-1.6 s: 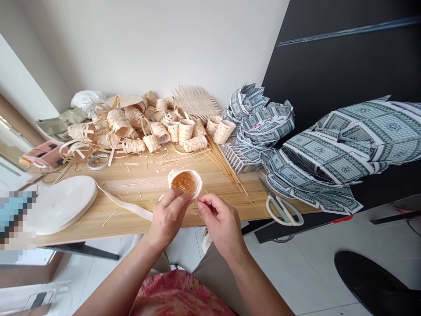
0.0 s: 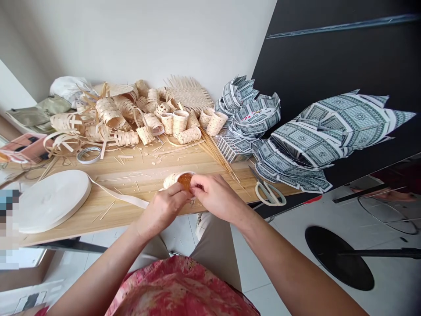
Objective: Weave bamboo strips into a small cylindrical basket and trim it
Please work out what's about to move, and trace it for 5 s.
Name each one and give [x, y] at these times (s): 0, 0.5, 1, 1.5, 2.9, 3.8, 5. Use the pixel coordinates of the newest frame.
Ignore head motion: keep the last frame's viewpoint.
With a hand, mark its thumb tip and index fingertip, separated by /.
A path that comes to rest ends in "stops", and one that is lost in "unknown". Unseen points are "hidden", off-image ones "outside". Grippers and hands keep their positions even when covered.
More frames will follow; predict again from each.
small woven bamboo basket: [179, 183] [176, 187] [179, 188] [183, 194] [179, 187] stops
left hand: [187, 199]/[192, 199] [181, 200]/[186, 206] [182, 198]/[186, 201] [184, 190]/[184, 192] [175, 192]/[169, 194] [176, 188]/[171, 190] [167, 189]/[181, 184]
right hand: [197, 189]/[196, 196] [193, 196]/[196, 204] [190, 183]/[190, 190] [195, 171]/[193, 178] [188, 182]/[181, 190] stops

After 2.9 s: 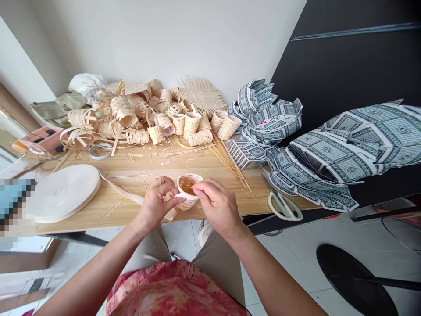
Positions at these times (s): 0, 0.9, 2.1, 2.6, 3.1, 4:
small woven bamboo basket: [189, 190] [188, 191] [186, 190] [187, 189] [187, 189] [207, 192]
left hand: [184, 196]/[177, 197] [186, 192]/[181, 193] [176, 191]/[191, 188] [179, 192]/[192, 193] [188, 195]/[189, 197] [212, 188]/[212, 190]
right hand: [199, 187]/[191, 194] [198, 186]/[192, 194] [197, 185]/[192, 192] [200, 183]/[194, 191] [199, 183]/[194, 190] [227, 175]/[221, 176]

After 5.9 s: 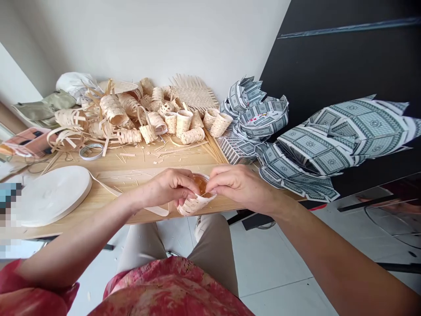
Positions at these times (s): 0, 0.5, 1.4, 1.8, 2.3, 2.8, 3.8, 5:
small woven bamboo basket: [195, 195] [194, 197] [196, 185] [194, 191] [187, 174] [194, 182] [186, 182] [173, 179]
left hand: [199, 196]/[203, 201] [194, 197]/[202, 204] [195, 193]/[200, 198] [191, 191]/[196, 197] [188, 181]/[188, 184] [196, 179]/[190, 182] [184, 179]/[178, 184] [180, 181]/[178, 184]
right hand: [210, 185]/[207, 197] [205, 190]/[204, 198] [198, 187]/[199, 197] [196, 186]/[198, 195] [199, 181]/[193, 186] [203, 193]/[192, 199] [194, 176]/[195, 179] [180, 175]/[179, 177]

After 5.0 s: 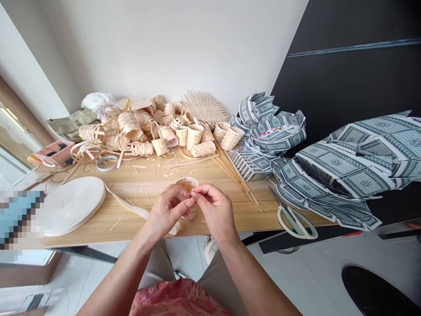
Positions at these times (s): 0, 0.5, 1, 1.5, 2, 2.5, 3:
small woven bamboo basket: [187, 197] [182, 197] [182, 197] [183, 198] [175, 190] [173, 198] [178, 213]
left hand: [194, 199]/[191, 202] [184, 195]/[181, 203] [184, 195]/[179, 203] [182, 195]/[178, 203] [180, 194]/[179, 207] [163, 191]/[163, 198] [157, 197]/[155, 200]
right hand: [193, 193]/[192, 195] [190, 190]/[193, 191] [196, 190]/[200, 191] [202, 189]/[205, 192] [223, 195]/[219, 198] [215, 184]/[211, 186] [182, 217]/[181, 197]

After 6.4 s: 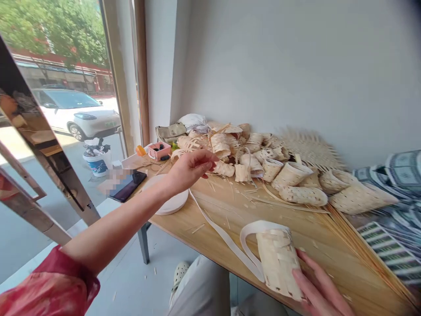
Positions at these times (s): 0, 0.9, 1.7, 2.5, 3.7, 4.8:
small woven bamboo basket: [278, 262] [299, 266] [290, 258] [282, 257] [284, 258] [279, 256]
left hand: [211, 165]/[219, 164] [315, 243]/[313, 244] [307, 232]/[321, 236] [294, 226]/[310, 232] [301, 240]/[307, 247] [298, 234]/[301, 241]
right hand: [293, 262]/[291, 245] [333, 284]/[317, 267] [311, 262]/[310, 242] [311, 249]/[305, 254] [324, 234]/[320, 235] [316, 244]/[311, 246]

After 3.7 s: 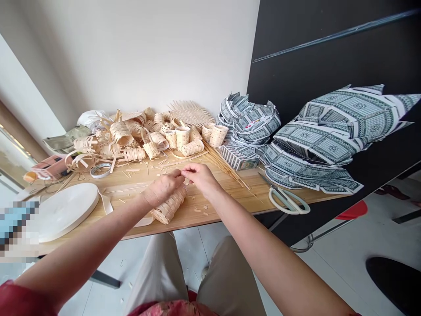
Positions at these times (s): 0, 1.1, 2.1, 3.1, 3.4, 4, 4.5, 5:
right hand: [181, 173]/[182, 174] [185, 181]/[182, 184] [186, 184]/[180, 186] [186, 189]/[178, 182] [185, 183]/[181, 183] stops

